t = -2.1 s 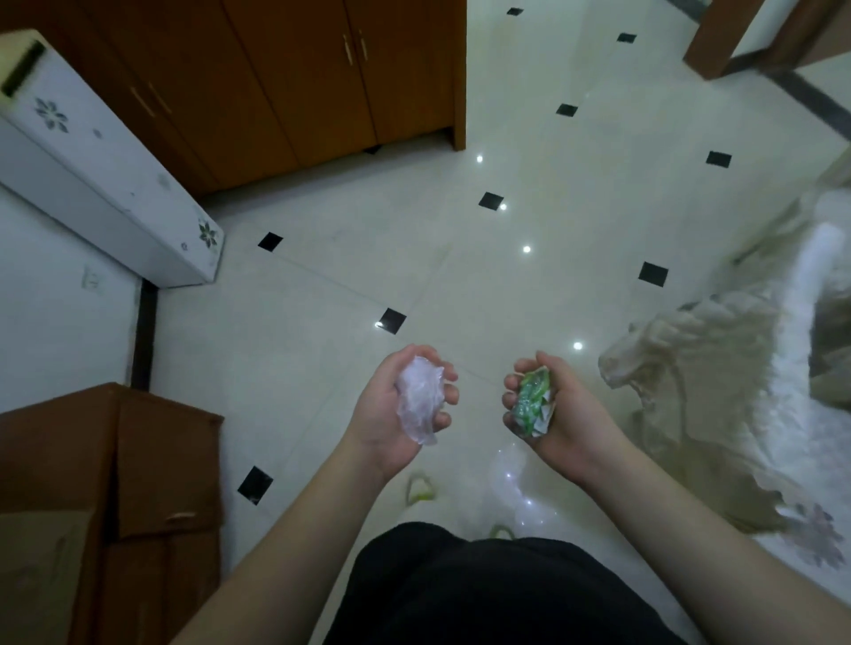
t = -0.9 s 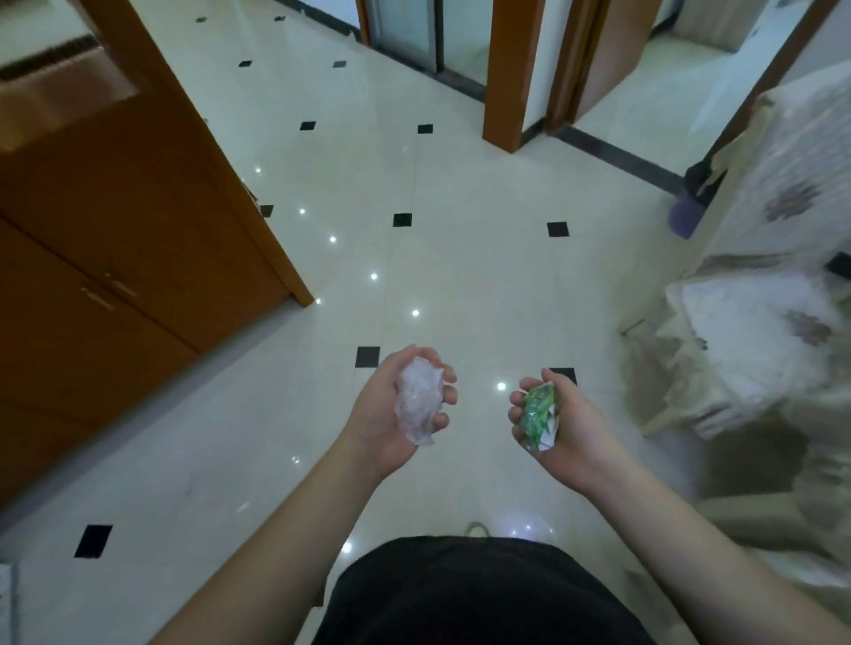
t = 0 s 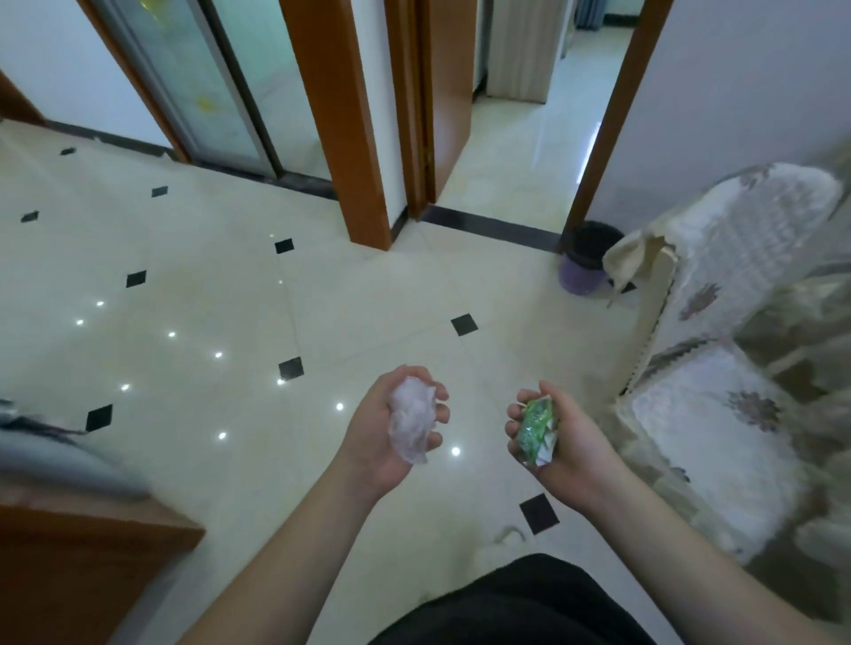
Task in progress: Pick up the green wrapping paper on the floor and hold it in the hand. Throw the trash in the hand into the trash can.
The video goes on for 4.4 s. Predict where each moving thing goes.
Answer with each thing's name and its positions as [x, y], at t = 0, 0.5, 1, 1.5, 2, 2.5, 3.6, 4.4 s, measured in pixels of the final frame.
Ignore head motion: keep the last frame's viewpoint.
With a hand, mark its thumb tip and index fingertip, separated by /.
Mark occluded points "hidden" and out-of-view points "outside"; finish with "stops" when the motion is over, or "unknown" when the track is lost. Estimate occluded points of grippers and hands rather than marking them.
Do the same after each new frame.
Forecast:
crumpled white plastic bag: [411, 418] [541, 218] [536, 152] [563, 84] [615, 71] [625, 74] [603, 187] [595, 212]
green wrapping paper: [537, 431] [619, 238] [599, 157] [615, 106] [665, 78] [663, 85] [622, 212] [600, 234]
left hand: [417, 371]/[431, 383] [547, 190]/[560, 196] [542, 133]/[552, 135] [576, 72]/[580, 75] [633, 59]/[633, 69] [641, 69]/[642, 69] [610, 182]/[608, 180] [594, 214]/[598, 210]
right hand: [531, 384]/[520, 399] [617, 211]/[607, 216] [600, 139]/[592, 140] [624, 95]/[615, 95] [677, 68]/[665, 68] [683, 77]/[663, 78] [635, 208]/[624, 210] [608, 234]/[612, 241]

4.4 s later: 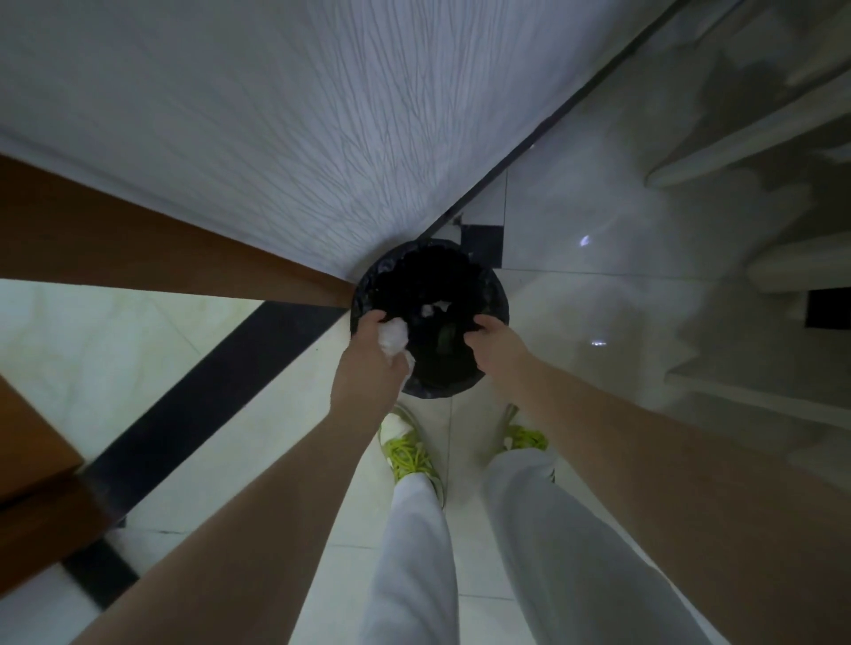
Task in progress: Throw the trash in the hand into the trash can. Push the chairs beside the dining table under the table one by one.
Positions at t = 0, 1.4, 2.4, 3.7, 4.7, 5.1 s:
left hand: [403, 353]/[384, 315] [716, 626]/[739, 434] unknown
right hand: [468, 335]/[473, 315] outside unknown

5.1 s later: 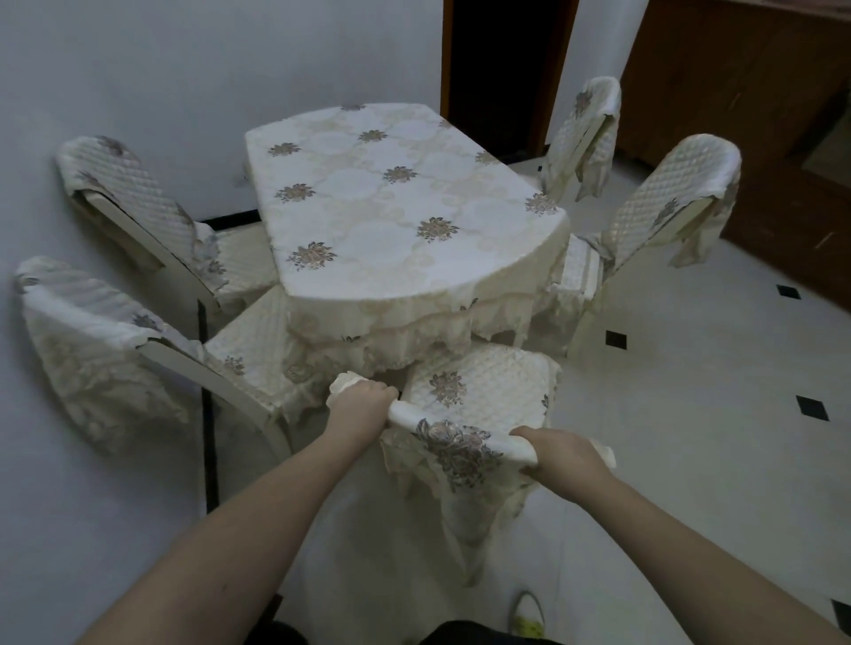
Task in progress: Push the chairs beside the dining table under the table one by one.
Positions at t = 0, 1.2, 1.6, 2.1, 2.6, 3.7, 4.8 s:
dining chair with quilted cream cover: [465, 436] [484, 415] [505, 390] [528, 367] [514, 366] [509, 347] [530, 361]
left hand: [366, 447]/[375, 424] [404, 406]/[410, 405] [445, 379]/[442, 374] [490, 369]/[478, 354] [466, 365]/[461, 358] [458, 345]/[452, 337] [471, 364]/[464, 353]
right hand: [521, 459]/[510, 444] [559, 397]/[533, 390] [585, 357]/[551, 351] [601, 329]/[574, 326] [578, 335]/[557, 329] [562, 316]/[544, 307] [591, 317]/[558, 314]

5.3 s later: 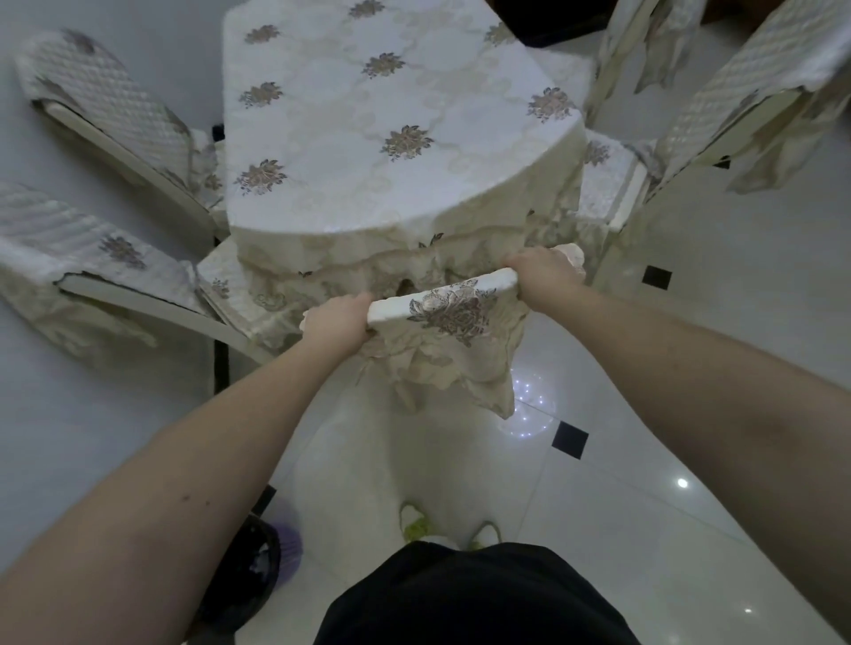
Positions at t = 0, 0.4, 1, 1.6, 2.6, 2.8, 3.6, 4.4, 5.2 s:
dining chair with quilted cream cover: [691, 140] [691, 140] [691, 140] [691, 140] [691, 140] [691, 140] [691, 140] [687, 143] [675, 154]
left hand: [373, 327]/[370, 305] [374, 331]/[368, 304] [380, 331]/[369, 301] [597, 270]/[596, 231] [834, 121]/[827, 87] outside outside [847, 64]/[824, 44] [822, 78]/[789, 78]
right hand: [527, 286]/[509, 273] [523, 296]/[506, 277] [515, 322]/[526, 271] [711, 339]/[740, 286] outside outside outside [835, 17]/[811, 2] [824, 28]/[809, 27]

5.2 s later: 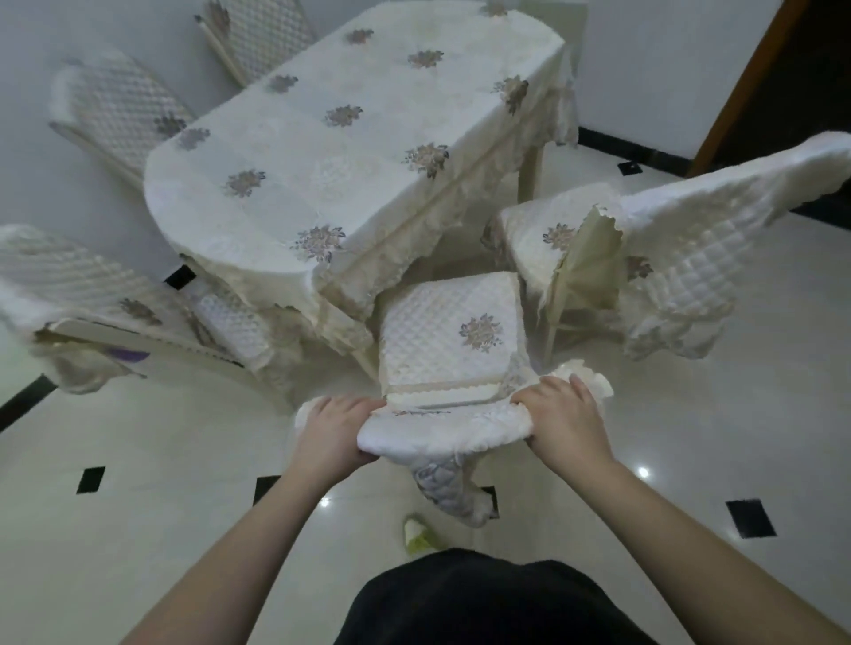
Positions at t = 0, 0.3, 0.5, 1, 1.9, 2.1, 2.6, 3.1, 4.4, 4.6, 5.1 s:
dining chair with quilted cream cover: [452, 399] [452, 402] [455, 400] [466, 385] [479, 344] [484, 341] [486, 347] [495, 337] [488, 347] stops
dining chair with quilted cream cover: [632, 259] [632, 259] [632, 259] [632, 259] [632, 259] [632, 259] [632, 259] [632, 259] [650, 239] [648, 245] [651, 248]
left hand: [380, 452]/[383, 417] [367, 442]/[381, 428] [362, 438]/[371, 426] [383, 407]/[384, 399] [458, 350]/[452, 345] [471, 348]/[465, 346] [481, 358]/[472, 347] [531, 374]/[497, 322] [662, 219]/[654, 176] [659, 221]/[652, 203] [664, 212]/[648, 213]
right hand: [532, 433]/[514, 412] [536, 439]/[518, 416] [537, 438]/[519, 418] [544, 371]/[532, 362] [584, 279]/[561, 274] [588, 273]/[569, 266] [596, 283]/[575, 276] [625, 283]/[594, 244] [804, 125]/[795, 157] [782, 156]/[774, 167] [765, 173]/[761, 189]

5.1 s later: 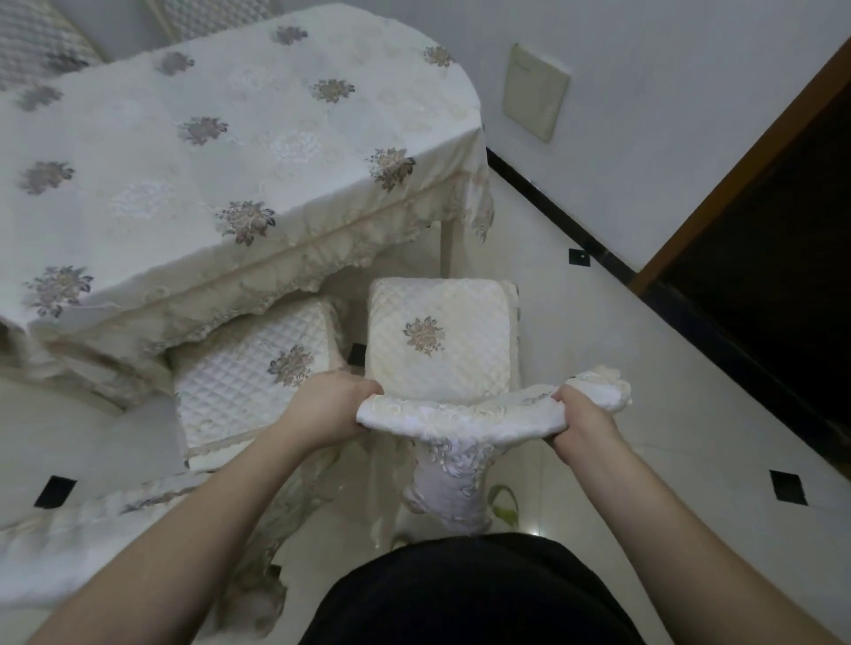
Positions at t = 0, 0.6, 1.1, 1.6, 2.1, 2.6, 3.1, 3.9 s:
dining chair with quilted cream cover: [213, 465] [213, 465] [213, 465] [213, 465] [213, 465] [213, 465] [213, 465] [232, 467]
dining chair with quilted cream cover: [452, 406] [482, 377] [483, 379] [483, 368] [499, 339] [516, 317] [511, 321] [386, 391]
left hand: [377, 419]/[373, 406] [405, 418]/[396, 405] [404, 409]/[398, 404] [405, 424]/[405, 404] [442, 391]/[433, 384] [470, 367]/[467, 355] [483, 374]/[469, 331] [41, 570]/[63, 528]
right hand: [539, 397]/[547, 404] [592, 343]/[606, 353] [582, 396]/[550, 374] [578, 372]/[551, 367] [578, 311]/[562, 312] [595, 283]/[575, 282] [591, 294]/[569, 277] [204, 542]/[180, 464]

